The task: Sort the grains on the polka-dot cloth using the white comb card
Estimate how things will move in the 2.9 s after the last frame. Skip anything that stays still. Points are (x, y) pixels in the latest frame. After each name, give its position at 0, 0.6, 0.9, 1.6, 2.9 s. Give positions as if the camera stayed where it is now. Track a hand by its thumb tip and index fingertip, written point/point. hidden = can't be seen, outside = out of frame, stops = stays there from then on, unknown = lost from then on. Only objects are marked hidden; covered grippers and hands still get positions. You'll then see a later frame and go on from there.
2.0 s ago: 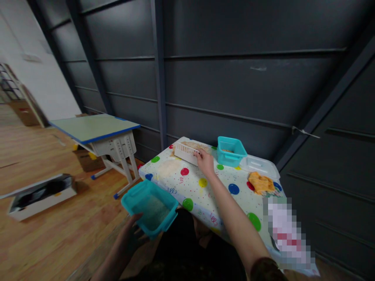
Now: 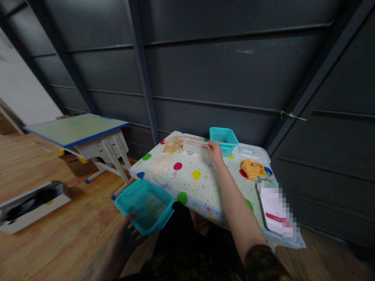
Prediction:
white slotted comb card: (196, 146) (197, 147) (198, 147) (197, 149) (184, 157)
right hand: (203, 144)/(204, 148) (203, 143)/(206, 148) (205, 144)/(206, 148) (204, 146)/(206, 151) (194, 156)/(191, 158)

